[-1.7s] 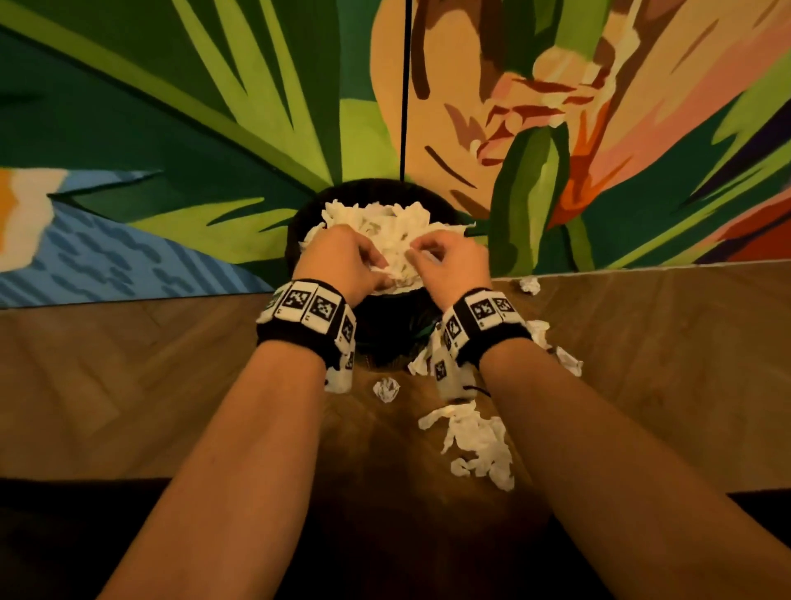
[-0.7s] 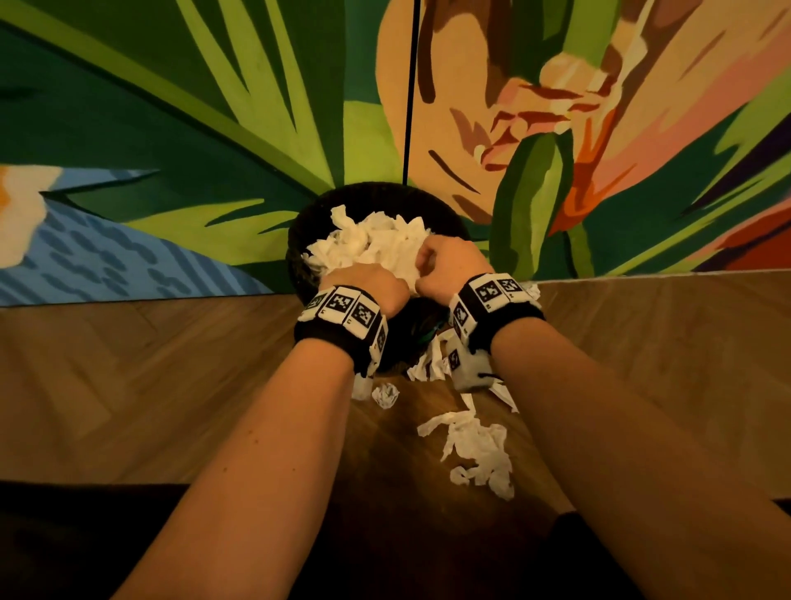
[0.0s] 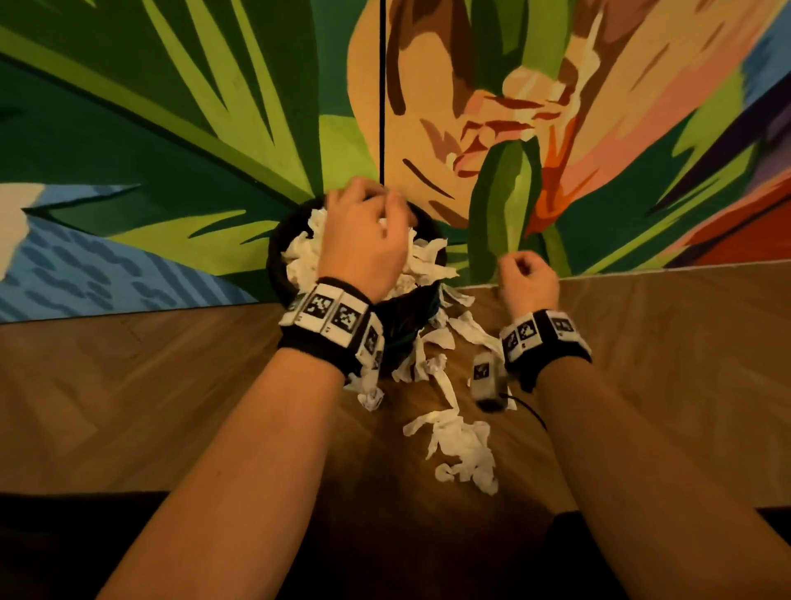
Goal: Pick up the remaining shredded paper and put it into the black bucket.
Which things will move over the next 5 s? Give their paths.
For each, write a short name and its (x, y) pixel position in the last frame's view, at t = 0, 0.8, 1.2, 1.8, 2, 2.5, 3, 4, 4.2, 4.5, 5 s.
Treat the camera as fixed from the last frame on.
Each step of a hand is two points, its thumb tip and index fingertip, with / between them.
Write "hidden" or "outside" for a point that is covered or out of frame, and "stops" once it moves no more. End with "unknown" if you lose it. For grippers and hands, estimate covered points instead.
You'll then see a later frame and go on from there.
clump of shredded white paper: (460, 444) (452, 436) (478, 423) (478, 442) (488, 429) (512, 424) (523, 370) (391, 254) (388, 259) (372, 257) (381, 261)
crumpled paper ball: (371, 398) (371, 398) (377, 395) (378, 409) (387, 415) (442, 441) (468, 361) hidden hidden hidden hidden
left hand: (395, 187)/(412, 220) (427, 421)/(419, 424) (364, 384)/(378, 384) (385, 413)/(375, 406) (391, 417)/(395, 410) (453, 461)/(451, 446) (481, 365)/(490, 369) (371, 257)/(346, 289) (380, 282)/(366, 289) (361, 286)/(362, 281) (363, 289)/(351, 293)
right hand: (502, 257)/(497, 263) (466, 433)/(455, 421) (490, 389)/(502, 384) (471, 444)/(480, 432) (483, 439)/(483, 428) (485, 417)/(499, 416) (502, 358)/(500, 366) (400, 275)/(389, 270) (408, 276)/(386, 270) (390, 264)/(383, 272) (378, 284)/(371, 263)

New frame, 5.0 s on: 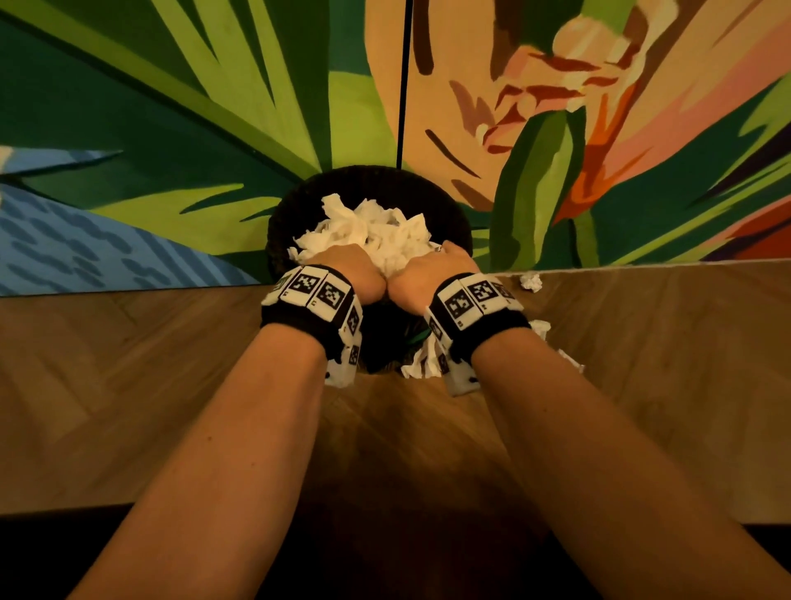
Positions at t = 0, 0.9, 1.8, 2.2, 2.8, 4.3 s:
folded white paper scrap: (507, 390) (507, 390) (503, 404) (545, 382) (526, 401) (444, 339)
small crumpled paper ball: hidden hidden (443, 371) hidden hidden (420, 353)
left hand: (374, 281)/(361, 286) (523, 211)/(540, 197) (455, 406)/(461, 375) (459, 399)/(474, 380) (436, 413)/(444, 408) (427, 363)/(438, 337)
right hand: (392, 277)/(384, 250) (534, 237)/(529, 210) (505, 431)/(499, 415) (547, 395)/(550, 368) (518, 419)/(522, 406) (439, 350)/(438, 338)

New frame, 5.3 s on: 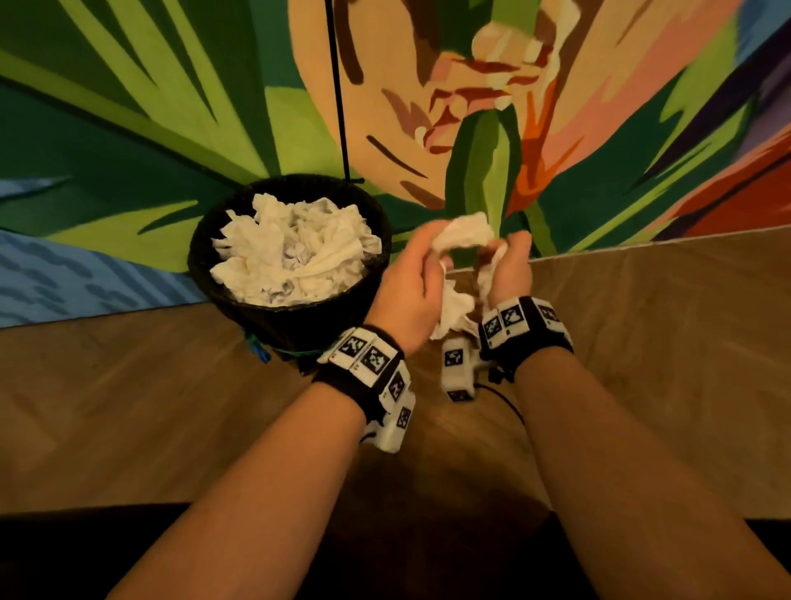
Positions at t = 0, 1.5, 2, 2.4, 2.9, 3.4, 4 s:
folded white paper scrap: (467, 233) (318, 256) hidden hidden hidden hidden hidden
long twisted paper strip: (464, 321) (464, 321) (464, 321) (464, 321) (464, 321) (461, 342) (478, 351)
curved white paper scrap: hidden hidden hidden hidden (421, 326) (437, 356) (432, 376)
left hand: (437, 254)/(456, 239) (288, 279)/(294, 273) (297, 234)/(297, 196) (453, 244)/(465, 220) (416, 377)/(419, 339) (414, 334)/(424, 325) (416, 352)/(409, 339)
right hand: (499, 231)/(474, 255) (323, 268)/(335, 283) (362, 255)/(343, 223) (440, 227)/(438, 208) (466, 342)/(473, 316) (472, 338)/(472, 347) (474, 355)/(478, 347)

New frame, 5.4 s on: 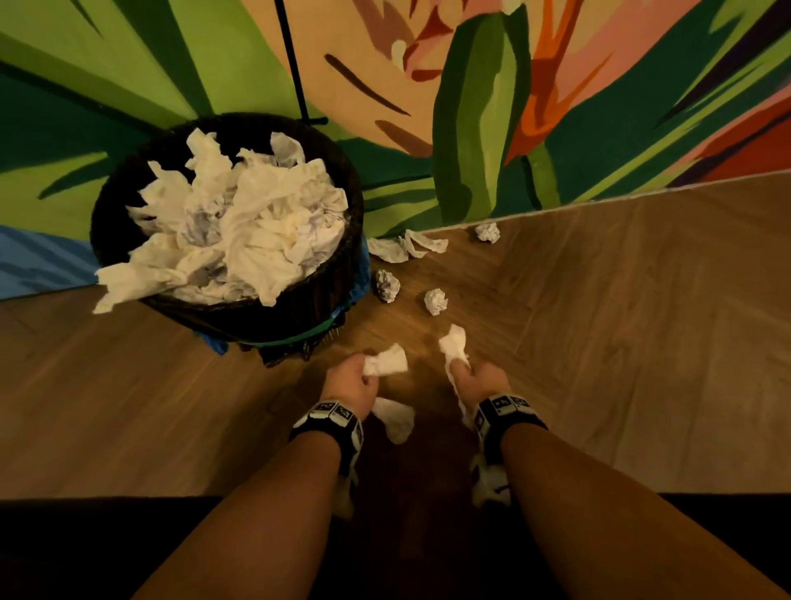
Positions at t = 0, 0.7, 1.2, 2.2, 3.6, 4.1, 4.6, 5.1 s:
long twisted paper strip: (455, 349) (444, 325) (223, 216) (166, 267) hidden hidden hidden hidden
curved white paper scrap: (387, 369) (402, 355) (147, 53) (219, 243) hidden hidden hidden hidden
small crumpled paper ball: (435, 301) (435, 301) hidden hidden hidden hidden (435, 300) (456, 281)
left hand: (369, 374)/(370, 376) (394, 317)/(407, 323) (145, 45)/(160, 24) (209, 223)/(195, 249) (153, 140)/(163, 135) (442, 272)/(446, 272) (403, 311)/(405, 272) (392, 294)/(390, 262)
right hand: (453, 360)/(458, 375) (470, 247)/(465, 278) (374, 141)/(361, 136) (273, 256)/(265, 217) (302, 208)/(274, 144) (467, 234)/(455, 219) (429, 319)/(423, 285) (448, 291)/(442, 281)

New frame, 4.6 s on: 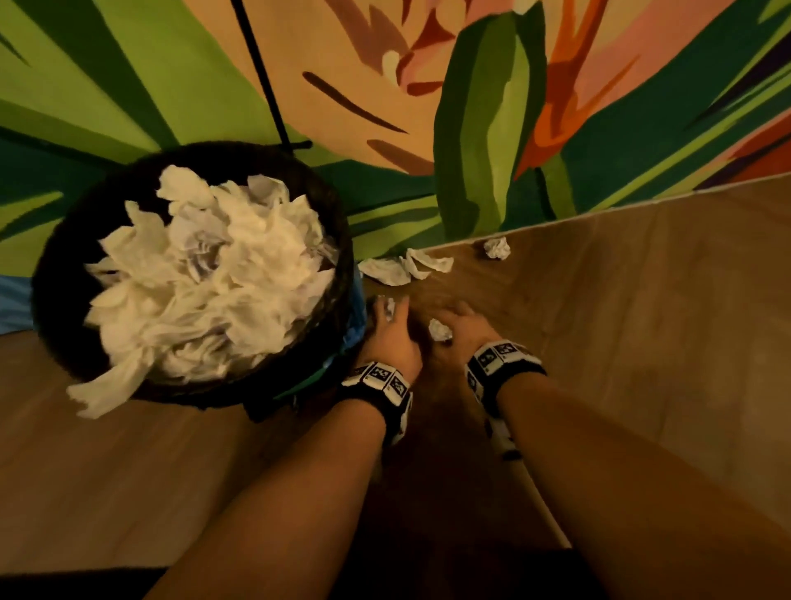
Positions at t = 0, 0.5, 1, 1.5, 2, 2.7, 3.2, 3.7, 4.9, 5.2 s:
bent white paper strip: (428, 262) (428, 262) (428, 262) (463, 254) (375, 285) (343, 300) (348, 325) (401, 302) (215, 220) hidden
small crumpled paper ball: (440, 330) (463, 306) hidden hidden hidden hidden hidden hidden hidden hidden
wrinkled white paper scrap: (386, 270) (386, 270) (406, 293) hidden hidden hidden hidden (371, 349) hidden hidden
left hand: (406, 343)/(407, 300) (394, 321)/(390, 286) (397, 330)/(399, 304) (387, 340)/(359, 308) (380, 338)/(368, 321) (346, 334)/(332, 297) (348, 380)/(350, 357) (389, 347)/(379, 333) (140, 365)/(85, 263) (191, 346)/(144, 264)
right hand: (434, 351)/(427, 312) (454, 317)/(448, 306) (420, 304)/(406, 273) (476, 267)/(479, 242) (382, 316)/(380, 282) (370, 313)/(370, 317) (366, 336)/(372, 343) (401, 306)/(394, 314) (203, 252)/(218, 223) (240, 251)/(253, 220)

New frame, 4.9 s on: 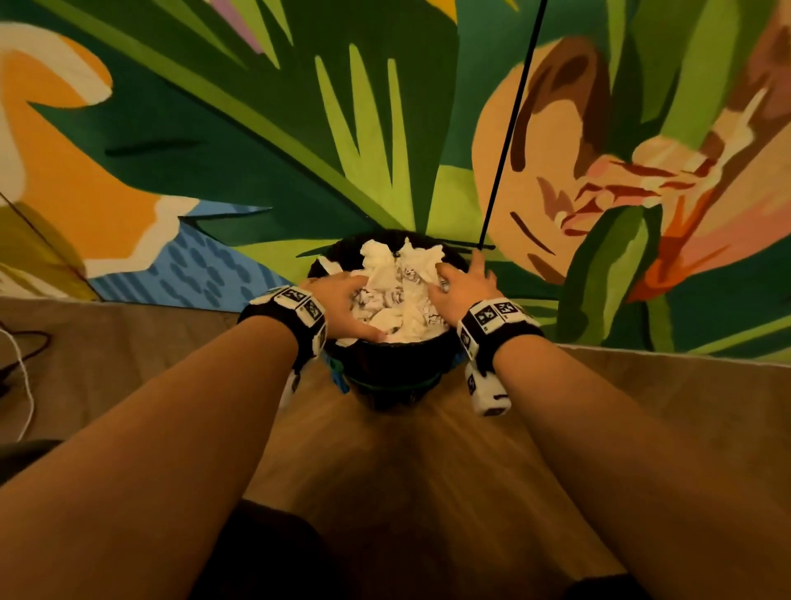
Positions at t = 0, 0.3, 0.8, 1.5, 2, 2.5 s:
left hand: (384, 335)/(363, 277) (408, 336)/(387, 286) (394, 314)/(389, 288) (407, 304)/(390, 274) (408, 327)/(401, 293) (411, 304)/(404, 263)
right hand: (430, 287)/(436, 275) (448, 292)/(454, 279) (427, 293)/(423, 294) (446, 299)/(444, 276) (436, 331)/(426, 290) (437, 321)/(427, 276)

